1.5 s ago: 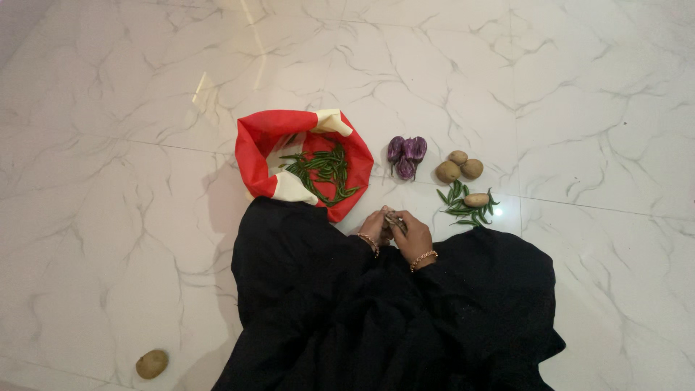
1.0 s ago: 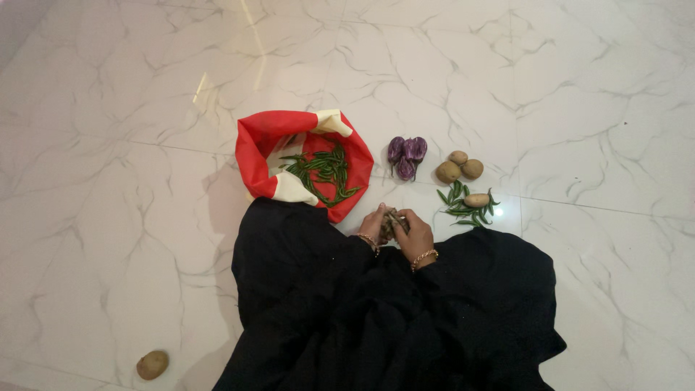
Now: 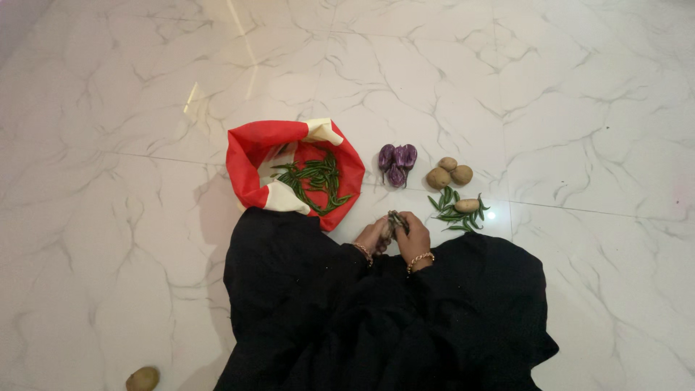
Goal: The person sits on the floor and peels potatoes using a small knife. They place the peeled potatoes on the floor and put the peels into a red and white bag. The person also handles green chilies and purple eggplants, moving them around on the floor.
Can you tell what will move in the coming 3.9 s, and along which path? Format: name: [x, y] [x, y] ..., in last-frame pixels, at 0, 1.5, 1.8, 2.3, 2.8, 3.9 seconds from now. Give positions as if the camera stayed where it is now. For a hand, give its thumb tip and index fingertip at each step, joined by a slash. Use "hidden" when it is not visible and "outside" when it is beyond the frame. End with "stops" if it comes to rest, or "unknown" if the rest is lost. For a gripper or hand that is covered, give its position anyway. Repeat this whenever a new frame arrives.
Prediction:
round pale potato: [388, 230] [391, 236] [377, 227] [371, 221] [371, 214] [392, 228]
small crumpled grey-green cloth: [397, 222] [397, 225] [382, 234] [383, 236] [395, 229] [406, 223]
left hand: [384, 215]/[389, 234] [386, 219]/[394, 236] [368, 216]/[380, 223] [369, 215]/[374, 214] [370, 212]/[369, 207] [388, 222]/[392, 223]
right hand: [398, 225]/[399, 215] [403, 230]/[393, 215] [391, 238]/[377, 225] [395, 239]/[381, 226] [403, 229]/[396, 226] [405, 226]/[403, 214]

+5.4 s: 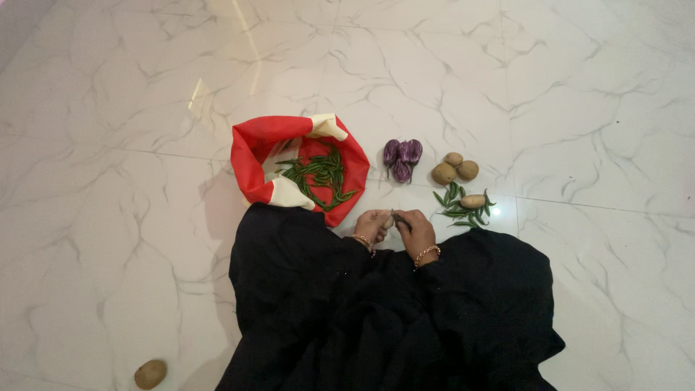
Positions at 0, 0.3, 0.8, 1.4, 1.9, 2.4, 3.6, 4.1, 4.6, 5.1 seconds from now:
round pale potato: [387, 220] [391, 225] [392, 223] [380, 218] [381, 216] [380, 210] hidden [454, 158] stops
oblong pale potato: [472, 201] [472, 201] [472, 201] [472, 201] [472, 201] [472, 201] [472, 201] [455, 168] [438, 136] [440, 145]
small crumpled grey-green cloth: [399, 219] [405, 219] [408, 219] [389, 225] [387, 228] [388, 230] hidden hidden hidden hidden
left hand: [389, 213]/[389, 215] [390, 218]/[390, 220] [388, 217]/[391, 217] [383, 212]/[386, 213] [384, 212]/[388, 212] [382, 207]/[382, 200] [453, 169]/[467, 151] [474, 195]/[481, 189] [439, 142]/[438, 124] [436, 152]/[439, 149]
right hand: [399, 224]/[396, 213] [403, 220]/[401, 210] [403, 219]/[404, 210] [391, 227]/[391, 219] [391, 229]/[389, 222] [389, 234]/[386, 229] [379, 251]/[380, 247] [376, 254]/[378, 249] [377, 254]/[376, 250] [375, 257]/[376, 255]

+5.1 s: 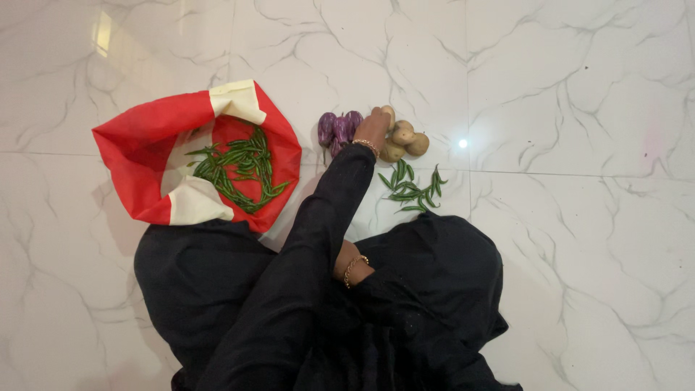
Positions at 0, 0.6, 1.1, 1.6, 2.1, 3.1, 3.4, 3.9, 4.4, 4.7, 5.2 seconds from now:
oblong pale potato: [387, 117] hidden hidden [384, 132] stops
small crumpled grey-green cloth: hidden hidden hidden hidden hidden [360, 209] [353, 212] [346, 220] [320, 245] [335, 232] [329, 237]
green chili: hidden hidden hidden hidden hidden [196, 171] [189, 161] [220, 161] [293, 205] [332, 229] [329, 221]
left hand: [382, 125]/[386, 121] [385, 122]/[391, 113] [386, 118]/[390, 114] [336, 148]/[335, 145] [237, 175]/[226, 146] [210, 167]/[204, 160] [199, 162]/[195, 155] [230, 162]/[229, 151] [327, 237]/[334, 226] [330, 238]/[336, 221] [331, 233]/[336, 215]
right hand: [317, 255]/[320, 250] [322, 257]/[321, 252] [320, 255]/[321, 248] [315, 261]/[312, 259] [322, 261]/[316, 255] [356, 214]/[361, 201] [351, 220]/[354, 206] [346, 227]/[348, 213] [328, 249]/[321, 237] [337, 234]/[333, 224] [334, 241]/[329, 230]

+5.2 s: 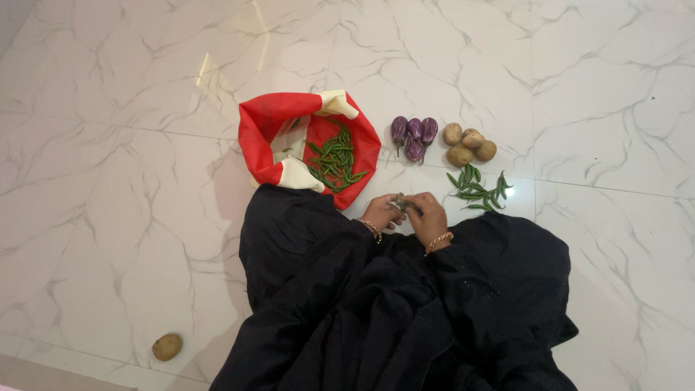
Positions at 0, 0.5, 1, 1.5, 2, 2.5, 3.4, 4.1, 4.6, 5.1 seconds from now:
small crumpled grey-green cloth: [404, 204] [400, 205] [401, 205] [401, 205] [409, 201] [414, 200] [411, 204] [435, 204] hidden hidden
green chili: [398, 202] [396, 195] [397, 195] hidden hidden hidden hidden [409, 203] [426, 181] hidden
small pile of green chilies: [479, 189] [479, 189] [479, 189] [479, 189] [479, 189] [479, 189] [479, 189] [479, 189] [479, 189] [454, 185]
left hand: [400, 212]/[404, 198] [397, 205]/[400, 193] [396, 207]/[401, 195] [396, 208]/[403, 198] [402, 215]/[408, 204] [403, 219]/[409, 204] [405, 218]/[409, 201] [398, 213]/[408, 199] [422, 192]/[423, 184] [437, 189]/[439, 169]
right hand: [408, 209]/[405, 198] [403, 212]/[400, 200] [402, 211]/[402, 198] [403, 210]/[402, 199] [407, 204]/[408, 194] [411, 202]/[416, 193] [408, 204]/[414, 200] [435, 192]/[436, 189] [515, 183]/[519, 171] [474, 184]/[460, 170]

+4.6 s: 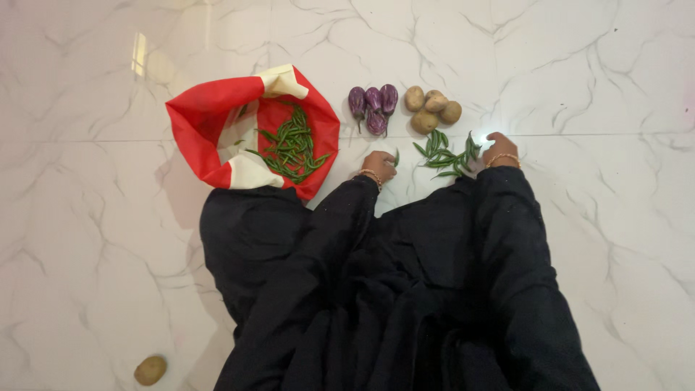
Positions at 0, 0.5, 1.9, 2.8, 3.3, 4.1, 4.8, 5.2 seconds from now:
small crumpled grey-green cloth: hidden hidden hidden [436, 168] [415, 174] [375, 196] [378, 190] [395, 180]
small pile of green chilies: [447, 155] [425, 158] [418, 166] stops
green chili: hidden hidden hidden hidden [314, 150] [343, 173] [368, 192] [383, 197]
left hand: [393, 171]/[394, 162] [408, 166]/[408, 144] [291, 143]/[290, 131] [278, 144]/[278, 142] [322, 150]/[319, 138] [372, 199]/[380, 191] [372, 201]/[378, 185] [377, 210]/[386, 201]
right hand: [486, 152]/[489, 138] [444, 157]/[430, 143] [445, 175]/[443, 159] [434, 171]/[438, 143] [416, 172]/[415, 158] [377, 197]/[372, 189] [381, 194]/[379, 185] [396, 179]/[397, 170]

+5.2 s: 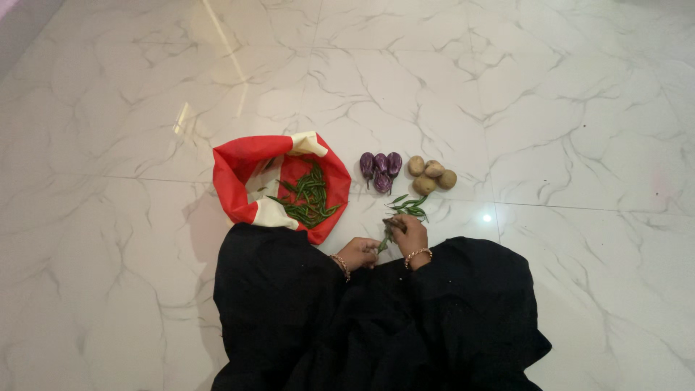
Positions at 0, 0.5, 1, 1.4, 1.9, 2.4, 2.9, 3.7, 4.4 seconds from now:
small crumpled grey-green cloth: [393, 227] [380, 235] [402, 220] [416, 217] [409, 226] [404, 223] [406, 222] [392, 231] [383, 237]
green chili: [382, 244] [387, 230] [392, 216] [402, 210] hidden hidden hidden hidden hidden
green chili: hidden hidden hidden hidden hidden hidden [337, 203] [378, 237] [370, 231]
left hand: [376, 257]/[385, 249] [372, 232]/[372, 232] [389, 220]/[389, 220] [401, 218]/[397, 209] [300, 202]/[293, 194] [298, 197]/[293, 193] [342, 202]/[350, 205] [376, 240]/[379, 238] [374, 236]/[373, 226]
right hand: [394, 227]/[395, 219] [380, 228]/[372, 227] [400, 224]/[399, 220] [417, 215]/[417, 211] [406, 221]/[408, 218] [400, 220]/[403, 217] [403, 219]/[405, 217] [395, 223]/[393, 225] [379, 234]/[384, 231]

